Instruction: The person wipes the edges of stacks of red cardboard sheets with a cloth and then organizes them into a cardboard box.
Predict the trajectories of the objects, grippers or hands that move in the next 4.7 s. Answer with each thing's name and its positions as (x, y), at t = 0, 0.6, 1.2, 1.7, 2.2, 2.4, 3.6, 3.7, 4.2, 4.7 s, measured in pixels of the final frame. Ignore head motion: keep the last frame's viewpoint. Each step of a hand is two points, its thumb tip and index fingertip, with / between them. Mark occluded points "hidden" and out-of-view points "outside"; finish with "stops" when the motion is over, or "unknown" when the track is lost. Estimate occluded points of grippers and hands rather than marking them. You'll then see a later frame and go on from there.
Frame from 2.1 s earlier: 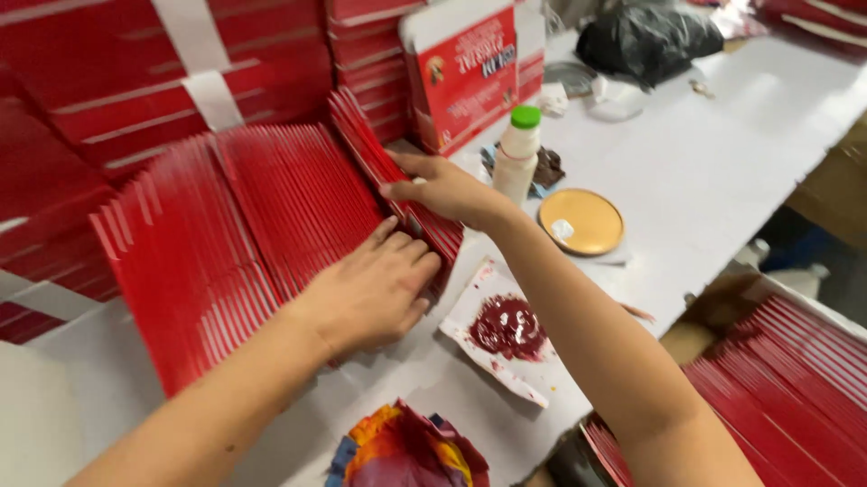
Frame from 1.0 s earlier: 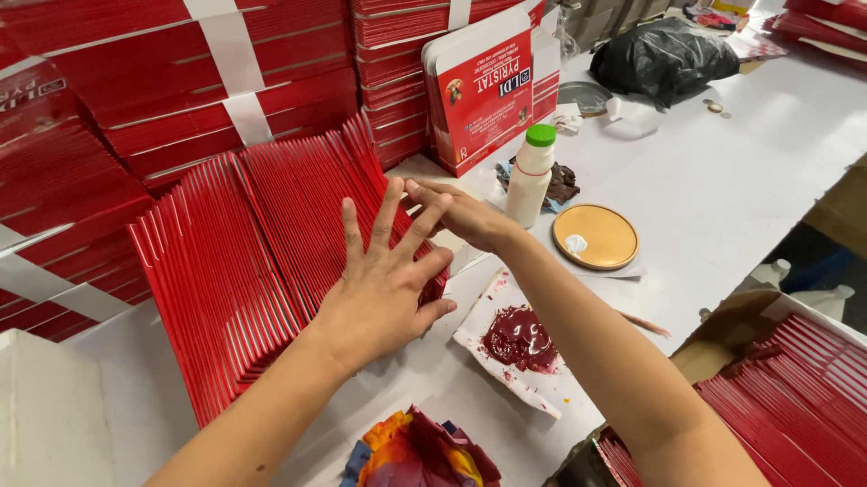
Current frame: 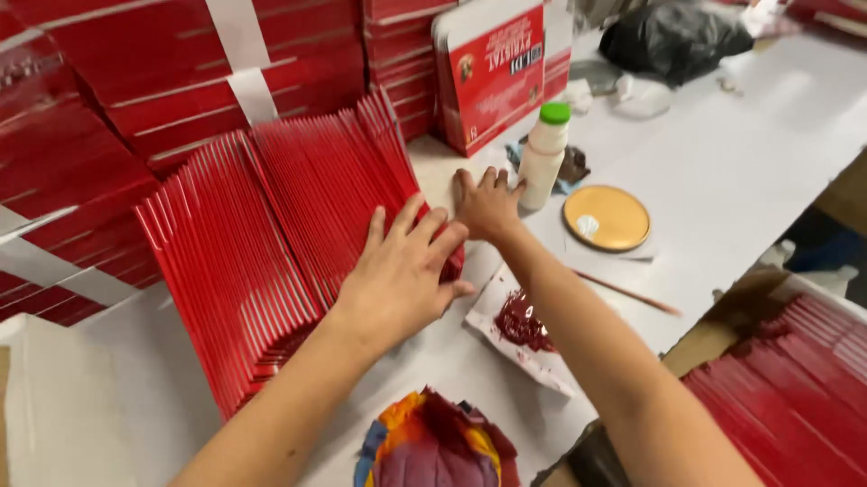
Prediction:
large fanned stack of red cardboard sheets: (287, 230) (297, 241) (290, 233) (320, 232) (351, 245) stops
white wrapped block: (438, 180) (438, 179) (443, 168) hidden hidden hidden (464, 226) stops
left hand: (470, 301)/(459, 234) (476, 297)/(468, 227) (481, 301)/(483, 233) (467, 353)/(499, 266) outside/(368, 423) outside outside outside (824, 475)/(823, 427) (807, 432)/(795, 399)
right hand: (448, 215)/(465, 169) (451, 169)/(437, 177) (436, 208)/(457, 170) (462, 173)/(457, 160) (576, 186)/(522, 194) (644, 327)/(570, 311) (866, 404)/(864, 391) (857, 404)/(863, 395) (809, 428)/(817, 415) (827, 423)/(835, 416)

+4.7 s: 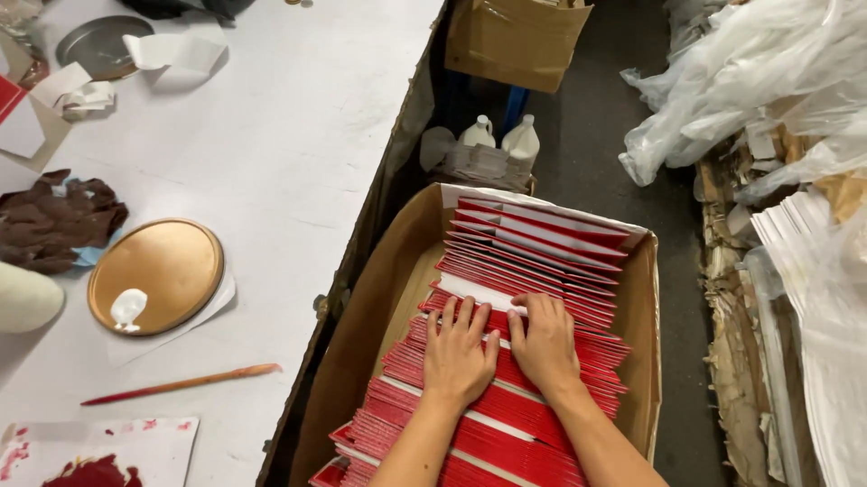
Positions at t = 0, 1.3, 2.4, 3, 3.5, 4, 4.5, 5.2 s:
right hand: (510, 313)/(515, 300) (589, 325)/(596, 319) (575, 298)/(594, 308) (561, 307)/(572, 295) (556, 311)/(565, 286) (553, 314)/(563, 287) (538, 302)/(553, 293) (519, 285)/(549, 209)

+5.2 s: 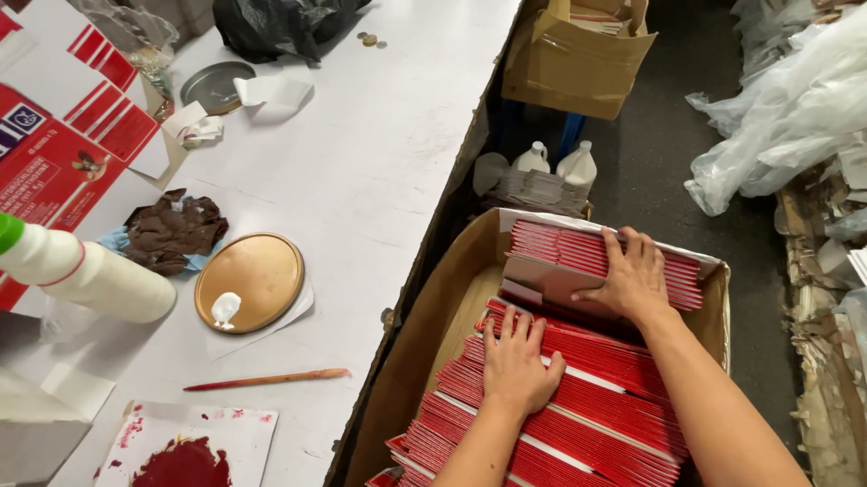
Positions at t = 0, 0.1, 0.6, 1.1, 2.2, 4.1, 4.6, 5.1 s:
bundle of folded red cardboard sheets: (603, 266) (604, 267) (604, 265) (593, 282) (591, 306) (600, 284) (604, 287) (718, 310)
right hand: (574, 304)/(607, 227) (575, 302)/(608, 229) (575, 295)/(617, 229) (572, 304)/(601, 265) (575, 325)/(589, 279) (586, 298)/(599, 257) (605, 296)/(601, 268) (758, 327)/(801, 298)

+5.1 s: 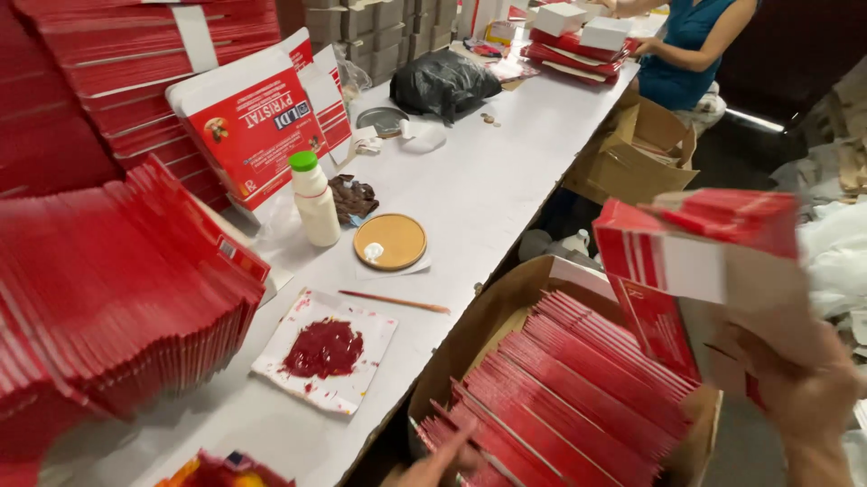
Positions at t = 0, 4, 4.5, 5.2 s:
bundle of folded red cardboard sheets: (704, 284) outside (143, 272) outside
right hand: (734, 336)/(763, 322) outside/(41, 478) (157, 348)/(160, 304) outside

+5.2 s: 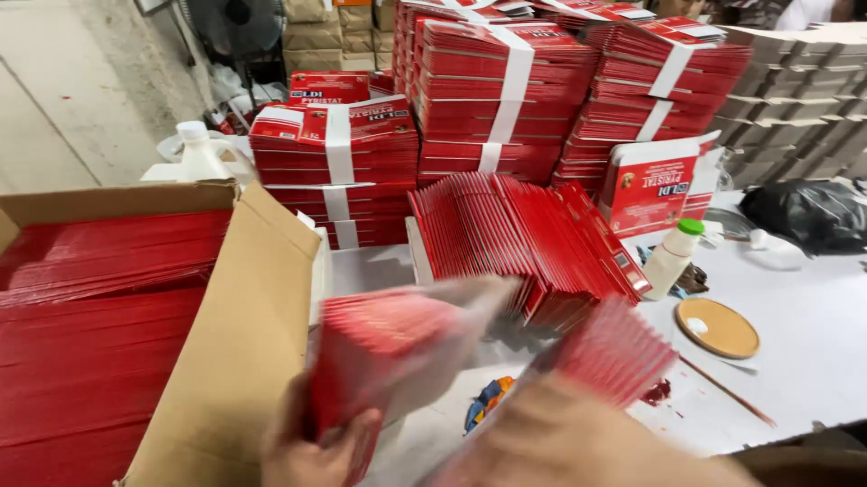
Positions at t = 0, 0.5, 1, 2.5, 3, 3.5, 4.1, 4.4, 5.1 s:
bundle of folded red cardboard sheets: (589, 379) (477, 364) (474, 376) (434, 303) (370, 345) (409, 370) outside outside outside
bundle of folded red cardboard sheets: (393, 352) (414, 344) hidden hidden hidden hidden hidden hidden hidden
left hand: (371, 409)/(330, 364) (416, 407)/(376, 333) (335, 406)/(366, 344) unknown
right hand: (533, 480)/(493, 454) (424, 471)/(396, 464) (409, 452)/(354, 444) (441, 369)/(466, 257) (406, 457)/(439, 339) (455, 461)/(486, 374) outside outside (544, 464)/(540, 413)

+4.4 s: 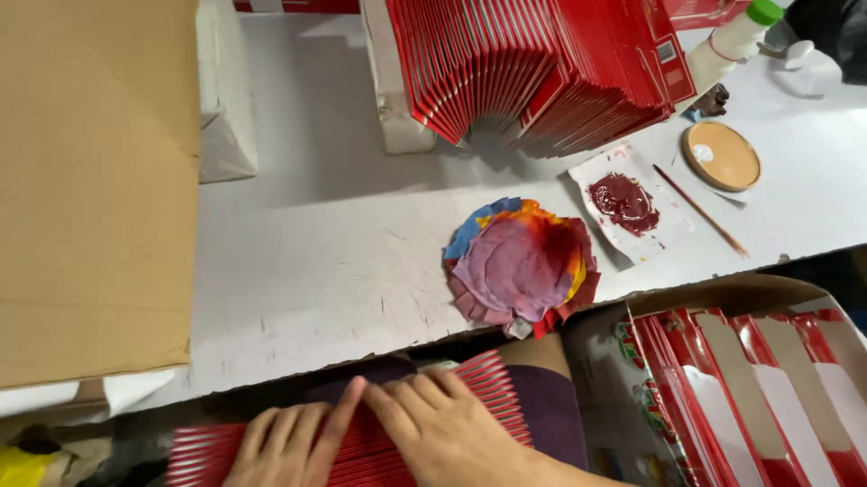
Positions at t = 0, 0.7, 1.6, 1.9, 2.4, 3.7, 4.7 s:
bundle of folded red cardboard sheets: (359, 433) (344, 404) (330, 387) (324, 390) (320, 385) (329, 393) (343, 389)
multicolored cloth: (520, 265) (520, 265) (449, 363) (423, 358) (435, 366) (420, 346) (471, 342)
left hand: (331, 439)/(348, 384) (388, 395)/(387, 360) (390, 390)/(390, 297) (396, 392)/(389, 294) (398, 389)/(386, 286) (400, 420)/(384, 284) (408, 428)/(393, 289)
right hand: (405, 444)/(383, 378) (550, 327)/(561, 272) (484, 415)/(462, 406) (440, 413)/(431, 400) (449, 389)/(443, 378) (459, 352)/(439, 341) (464, 329)/(456, 319)

